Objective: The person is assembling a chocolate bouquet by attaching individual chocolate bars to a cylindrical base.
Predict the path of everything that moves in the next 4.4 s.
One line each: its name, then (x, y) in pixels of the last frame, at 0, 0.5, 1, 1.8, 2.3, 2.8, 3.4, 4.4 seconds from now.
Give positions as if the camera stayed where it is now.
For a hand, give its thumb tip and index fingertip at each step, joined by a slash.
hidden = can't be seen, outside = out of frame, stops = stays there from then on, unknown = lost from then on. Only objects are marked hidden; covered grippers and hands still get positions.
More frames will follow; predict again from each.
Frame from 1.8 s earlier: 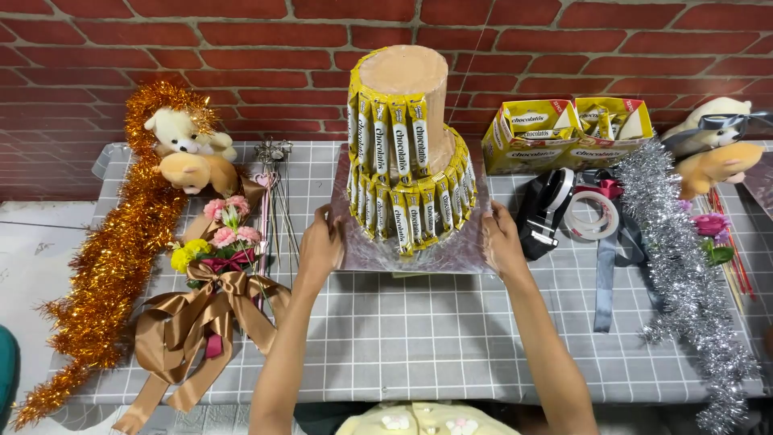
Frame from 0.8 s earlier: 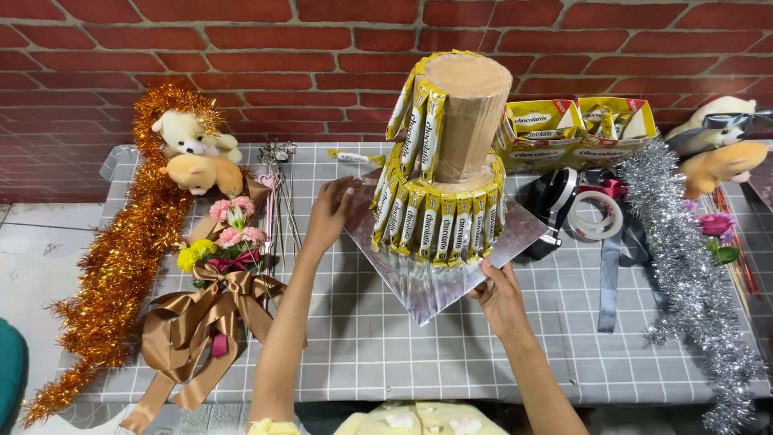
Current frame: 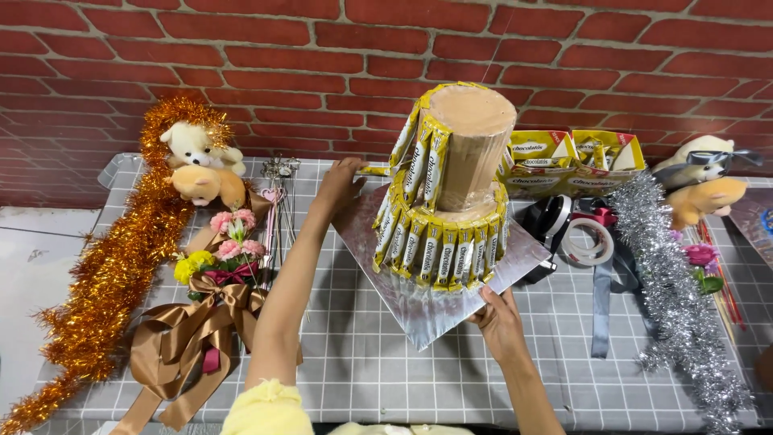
two-tier chocolate bar tower on silver board: (444, 208) (445, 210) (444, 207) (418, 201) stops
yellow-and-white wrapped chocolate bar: (370, 170) (334, 149) (337, 152) (346, 171) (352, 180) (409, 227) (429, 233) (437, 231)
left hand: (363, 178)/(368, 163) (338, 160)/(330, 160) (342, 166)/(340, 161) (345, 176)/(352, 167) (350, 180)/(348, 177) (402, 249)/(411, 233) (390, 251)/(400, 238) (384, 247)/(382, 254)
right hand: (484, 291)/(488, 266) (484, 289)/(486, 270) (461, 295)/(481, 268) (436, 282)/(446, 280) (471, 303)/(453, 316) (441, 254)/(431, 230) (480, 221)/(478, 216) (497, 215)/(486, 217)

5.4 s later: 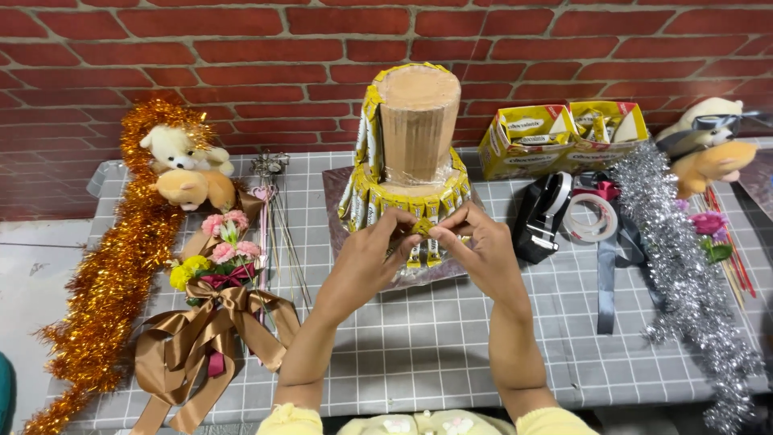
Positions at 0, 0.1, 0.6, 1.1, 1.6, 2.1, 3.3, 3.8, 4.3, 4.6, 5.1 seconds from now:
yellow-and-white wrapped chocolate bar: (422, 228) (417, 225) (423, 224) (420, 223) (423, 218) (416, 208) (425, 216) (401, 194) (354, 72) (352, 70) (353, 92)
left hand: (418, 242)/(417, 223) (412, 239)/(410, 222) (420, 233)/(421, 225) (416, 231)/(418, 224) (418, 225)/(423, 221) (413, 220)/(421, 215) (424, 227)/(428, 211) (403, 187)/(410, 198) (346, 67)/(359, 90) (346, 61)/(364, 83) (346, 73)/(363, 86)
right hand: (430, 231)/(436, 228) (465, 222)/(462, 231) (544, 230)/(545, 234) (545, 252)/(546, 257) (547, 257)/(544, 259) (540, 253)/(536, 246) (434, 217)/(432, 218) (412, 196)/(414, 181) (473, 167)/(480, 141) (494, 160)/(501, 137) (501, 155)/(511, 135)

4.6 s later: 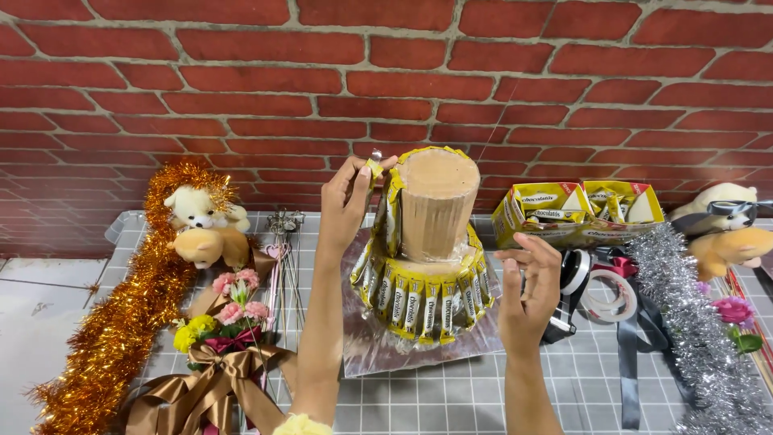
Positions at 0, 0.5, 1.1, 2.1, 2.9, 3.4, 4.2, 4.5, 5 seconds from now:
yellow-and-white wrapped chocolate bar: (373, 173) (372, 184) (376, 190) (388, 200) (384, 205) (384, 206) (381, 219) hidden hidden
left hand: (368, 165)/(384, 184) (366, 167)/(382, 178) (388, 157)/(397, 156) (399, 164)/(402, 157) (396, 170)/(395, 172) (398, 166)/(395, 167) (401, 180)/(405, 172) (410, 192)/(407, 168) (411, 192)/(413, 157)
right hand: (511, 261)/(519, 239) (519, 257)/(529, 237) (527, 254)/(538, 235) (527, 253)/(539, 233) (527, 252)/(539, 233) (531, 252)/(543, 232) (535, 254)/(546, 234) (518, 255)/(516, 239) (508, 312)/(504, 295)

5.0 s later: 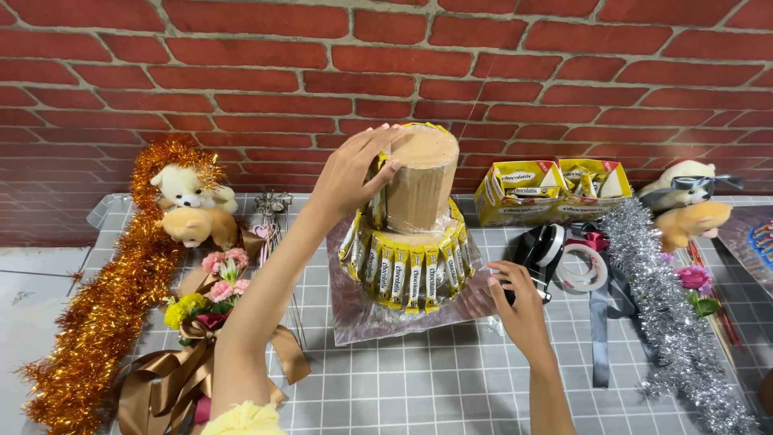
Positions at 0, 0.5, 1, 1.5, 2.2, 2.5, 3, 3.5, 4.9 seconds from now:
two-tier chocolate bar tower on silver board: (411, 230) (411, 232) (425, 224) (425, 219) (422, 222) stops
left hand: (398, 166)/(399, 132) (311, 241)/(295, 220) (343, 268)/(340, 254) (361, 338)/(362, 318) (410, 331)/(392, 305) (383, 356)/(367, 326) (359, 316)/(381, 301) (402, 320)/(408, 290) (468, 316)/(465, 284)
right hand: (490, 282)/(487, 266) (482, 294)/(493, 273) (496, 293)/(492, 281) (496, 298)/(492, 286) (493, 299)/(492, 288) (489, 303)/(501, 280) (484, 298)/(497, 273) (493, 302)/(490, 268) (546, 183)/(549, 174)

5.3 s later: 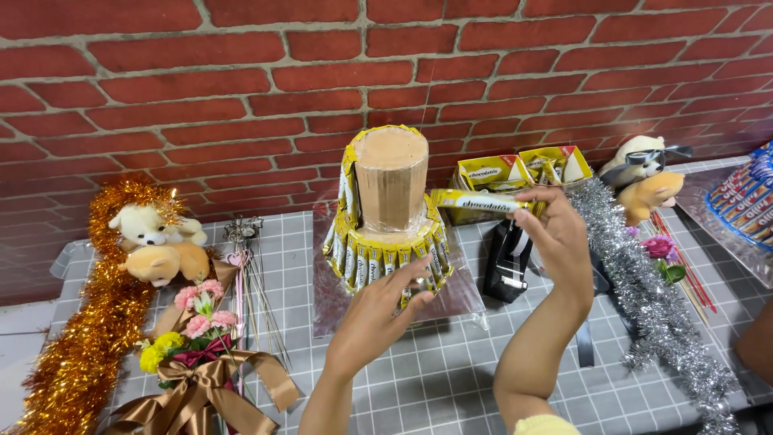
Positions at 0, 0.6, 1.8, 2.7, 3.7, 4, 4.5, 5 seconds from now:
yellow-and-white wrapped chocolate bar: (481, 203) (404, 260) (369, 281) (353, 221) (360, 196) stops
left hand: (430, 295)/(431, 257) (380, 243)/(385, 245) (350, 233)/(360, 233) (365, 213)/(351, 201) (363, 207)/(355, 198) (357, 199)/(344, 176) (349, 183)/(360, 159) (361, 179)/(362, 163)
right hand: (516, 210)/(515, 198) (422, 283)/(417, 252) (391, 302)/(390, 289) (354, 211)/(376, 199) (366, 169)/(367, 162) (367, 168)/(367, 162) (366, 168)/(369, 162) (442, 198)/(437, 193)

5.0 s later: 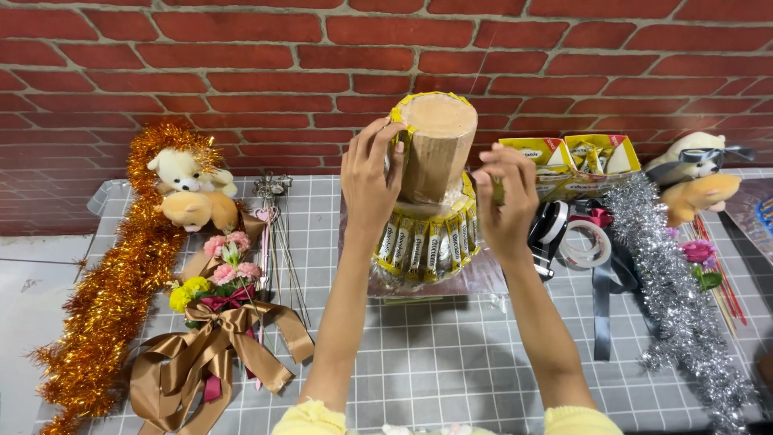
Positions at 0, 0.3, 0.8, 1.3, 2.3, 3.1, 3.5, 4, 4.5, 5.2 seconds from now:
left hand: (400, 144)/(404, 127) (392, 144)/(403, 126) (378, 148)/(405, 125) (377, 148)/(405, 124) (380, 146)/(407, 123) (386, 146)/(406, 122) (386, 146)/(406, 122) (386, 147)/(405, 123) (387, 147)/(404, 122) (393, 148)/(399, 125)
right hand: (482, 172)/(477, 167) (560, 226)/(557, 239) (548, 259)/(550, 265) (546, 261)/(542, 268) (534, 280)/(533, 280) (533, 279)/(534, 278) (533, 280)/(535, 277) (522, 282)/(522, 282) (516, 283)/(515, 280) (525, 269)/(525, 268)

